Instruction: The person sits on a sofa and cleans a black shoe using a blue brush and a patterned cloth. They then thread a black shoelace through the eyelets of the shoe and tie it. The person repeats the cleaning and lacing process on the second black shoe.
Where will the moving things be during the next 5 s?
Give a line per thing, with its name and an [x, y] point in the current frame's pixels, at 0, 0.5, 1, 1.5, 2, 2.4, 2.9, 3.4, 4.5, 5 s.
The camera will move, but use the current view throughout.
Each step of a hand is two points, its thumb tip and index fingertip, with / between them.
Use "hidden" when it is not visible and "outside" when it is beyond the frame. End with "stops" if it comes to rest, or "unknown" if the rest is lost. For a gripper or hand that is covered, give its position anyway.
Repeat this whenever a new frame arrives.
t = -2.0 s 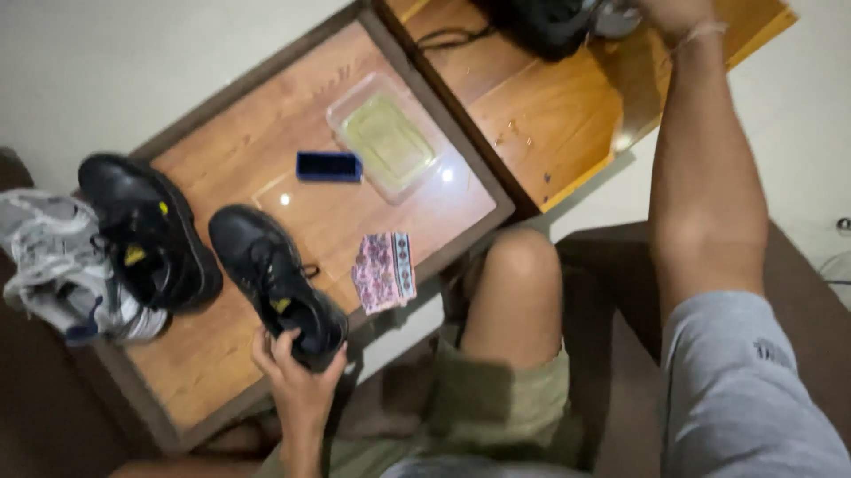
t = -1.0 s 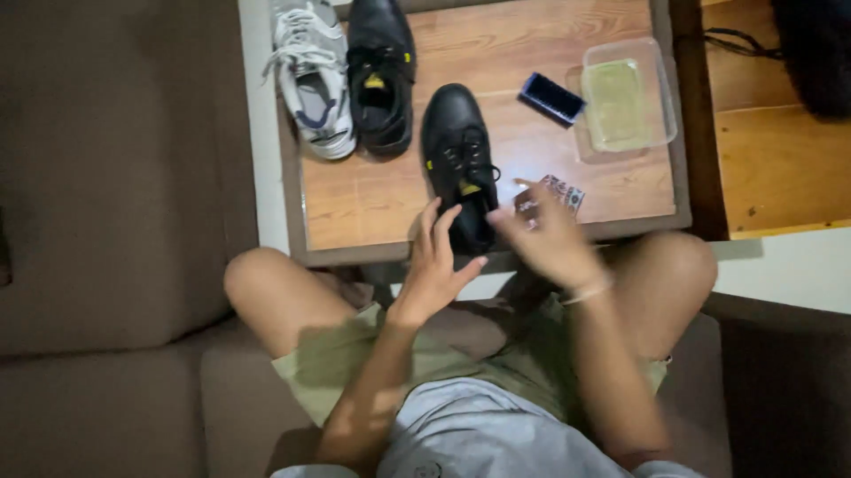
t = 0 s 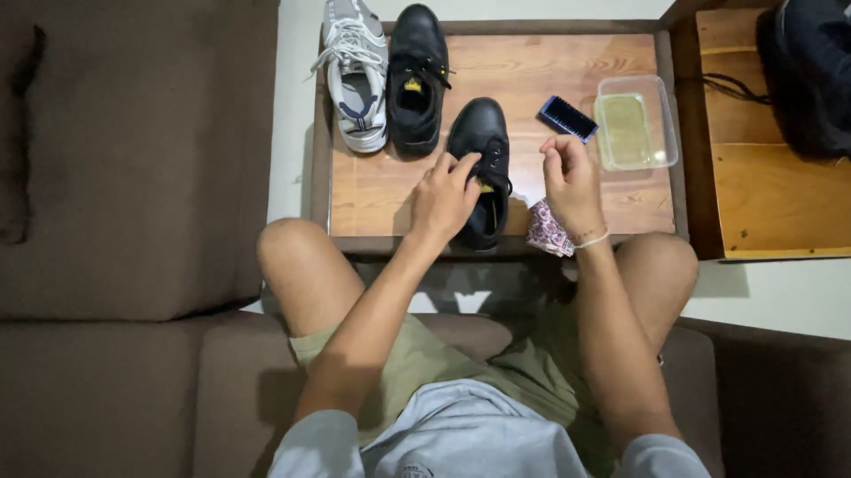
black shoelace: [493, 165] [492, 164] [493, 158] [511, 156] [491, 161] [504, 167] [523, 169] [494, 166] stops
left hand: [472, 182]/[477, 158] [476, 181]/[477, 168] [488, 168]/[480, 166] [497, 169]/[492, 170] [501, 170]/[492, 175] [499, 171]/[509, 161] [495, 174]/[504, 154] [489, 159]/[495, 142] [489, 173]/[488, 164] [492, 171]/[488, 144]
right hand: [553, 149]/[545, 148] [494, 186]/[502, 183] [494, 168]/[499, 164] [527, 168]/[527, 160] [497, 181]/[495, 158] [508, 166]/[511, 167] [544, 218]/[543, 212] [502, 174]/[500, 169] [497, 174]/[501, 169] [484, 172]/[495, 168]

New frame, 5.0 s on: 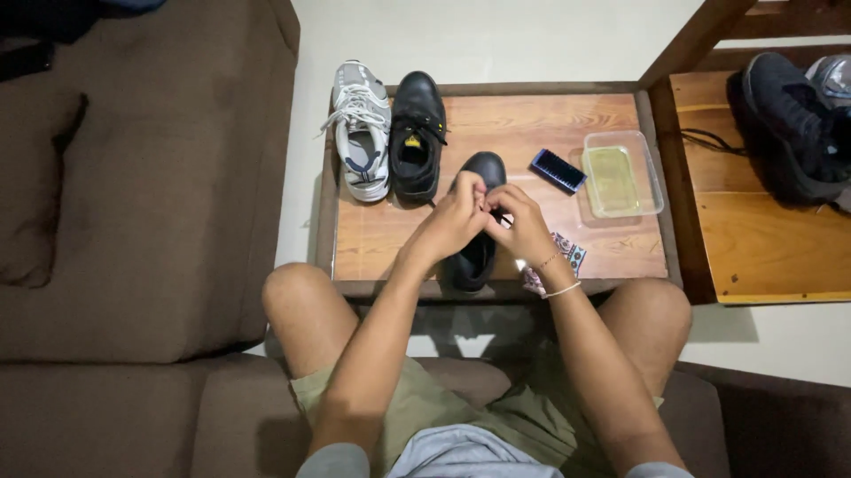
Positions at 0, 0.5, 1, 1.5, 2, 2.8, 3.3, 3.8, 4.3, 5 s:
black shoelace: [488, 210] [475, 208] [474, 211] [474, 213] [475, 213] [476, 214] [473, 212] [446, 209] [501, 201] [497, 224]
left hand: [484, 215]/[479, 191] [461, 200]/[474, 190] [432, 219]/[435, 202] [414, 187]/[420, 157] [460, 221]/[464, 200] [472, 212]/[471, 208] [443, 201]/[446, 207] [381, 179]/[395, 162] [435, 211]/[387, 188] [480, 223]/[475, 217]
right hand: [476, 216]/[486, 212] [481, 217]/[482, 207] [515, 197]/[514, 193] [532, 238]/[548, 183] [489, 225]/[484, 200] [481, 221]/[479, 214] [512, 206]/[510, 220] [474, 224]/[472, 215] [528, 188]/[528, 190] [537, 224]/[549, 209]

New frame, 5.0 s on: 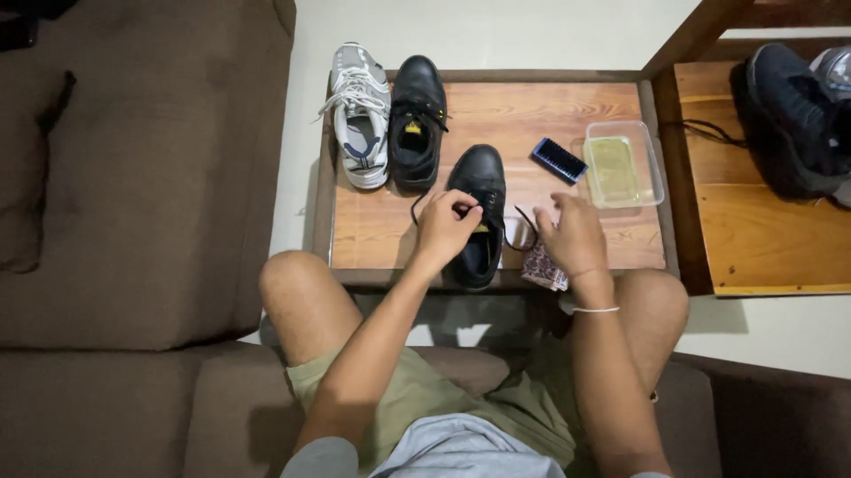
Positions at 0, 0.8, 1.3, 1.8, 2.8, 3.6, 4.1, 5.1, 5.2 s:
black shoelace: [497, 212] [481, 199] [486, 187] [494, 154] [460, 182] [470, 181] [463, 178] [462, 199] [465, 207]
left hand: [481, 212]/[476, 205] [483, 207]/[482, 196] [482, 206]/[469, 176] [454, 144]/[456, 137] [480, 206]/[483, 201] [482, 206]/[488, 198] [485, 217]/[484, 203] [451, 180]/[452, 176] [467, 201]/[459, 175]
right hand: [538, 214]/[550, 199] [482, 194]/[479, 191] [504, 178]/[501, 172] [489, 210]/[495, 194] [487, 205]/[487, 204] [482, 204]/[494, 180] [476, 202]/[471, 188] [477, 221]/[477, 204] [479, 217]/[479, 207]

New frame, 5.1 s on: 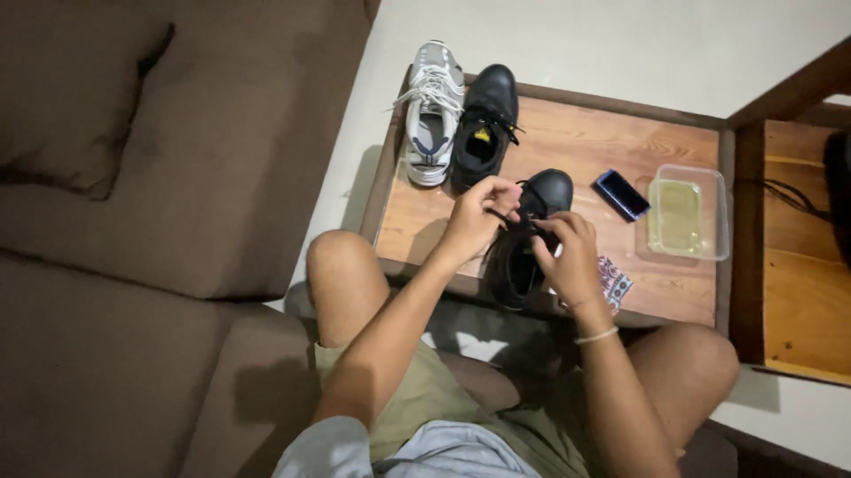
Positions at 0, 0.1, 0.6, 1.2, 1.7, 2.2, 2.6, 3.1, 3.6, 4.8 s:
black shoelace: [523, 214] [523, 223] [524, 201] [525, 201] [529, 203] [531, 216] [529, 201] [547, 214] [551, 209] [569, 233]
left hand: [516, 194]/[518, 190] [528, 217]/[526, 190] [532, 241]/[540, 225] [524, 230]/[544, 217] [546, 227]/[540, 216] [536, 218]/[529, 219] [538, 228]/[550, 211] [541, 227]/[554, 208] [541, 219]/[540, 178] [535, 221]/[538, 215]
right hand: [532, 239]/[536, 222] [534, 236]/[536, 226] [565, 234]/[559, 220] [548, 223]/[550, 221] [553, 226]/[559, 209] [550, 227]/[557, 221] [546, 214]/[566, 200] [559, 209]/[558, 206] [575, 201]/[574, 203] [618, 238]/[625, 217]

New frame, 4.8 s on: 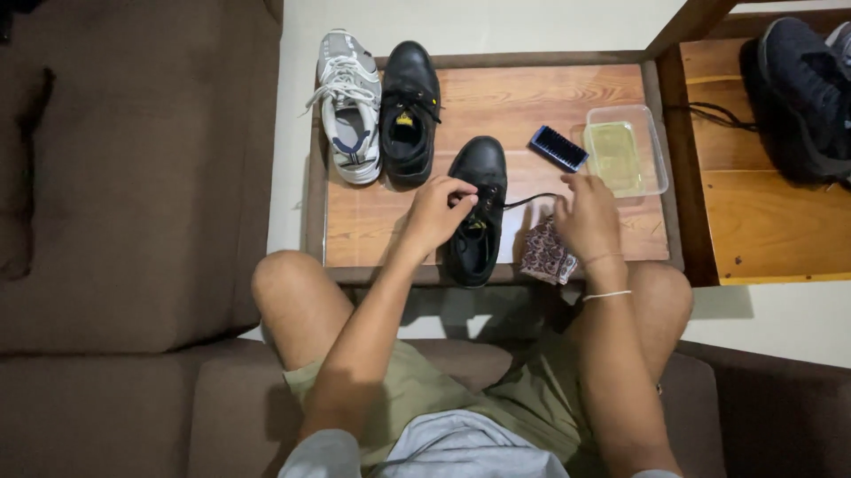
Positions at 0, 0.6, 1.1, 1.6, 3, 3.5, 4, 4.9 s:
black shoelace: [509, 203] [535, 196] [541, 197] [477, 184] [496, 208] [479, 197] [482, 189] [469, 190]
left hand: [474, 199]/[475, 191] [471, 186]/[466, 180] [489, 182]/[493, 159] [469, 176]/[471, 173] [471, 195]/[477, 187] [470, 195]/[473, 187] [474, 186]/[470, 173] [465, 195]/[465, 189]
right hand: [556, 198]/[558, 176] [482, 189]/[482, 186] [482, 190]/[479, 184] [479, 193]/[481, 181] [515, 169]/[498, 161] [485, 202]/[484, 195] [490, 187]/[482, 178] [476, 187]/[475, 180]

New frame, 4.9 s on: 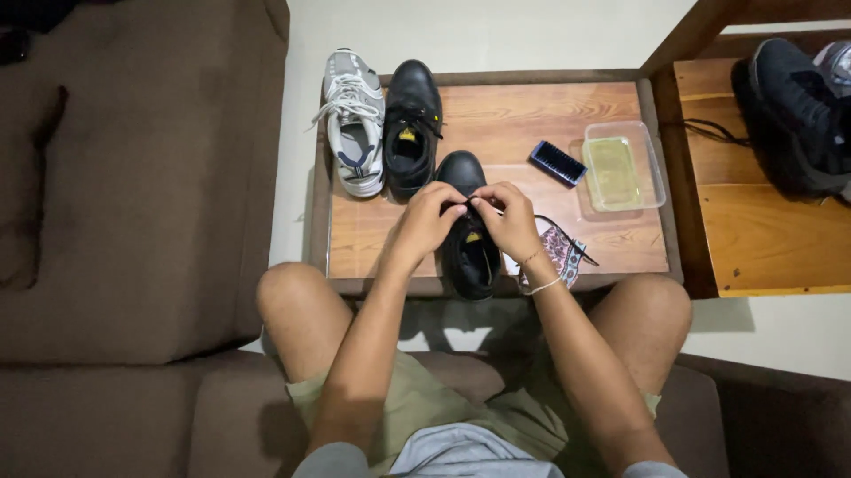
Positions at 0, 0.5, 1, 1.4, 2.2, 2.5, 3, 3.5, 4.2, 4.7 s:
black shoelace: [469, 202] [474, 197] [498, 213] [469, 201] [473, 204] [463, 206] [476, 207] [473, 211] [469, 207] [473, 203]
left hand: [465, 207]/[465, 202] [475, 196]/[466, 173] [503, 215]/[502, 204] [467, 199]/[468, 197] [462, 202]/[458, 191] [419, 167]/[419, 168] [456, 205]/[458, 175] [452, 214]/[467, 211] [462, 202]/[470, 198] [471, 203]/[475, 196]

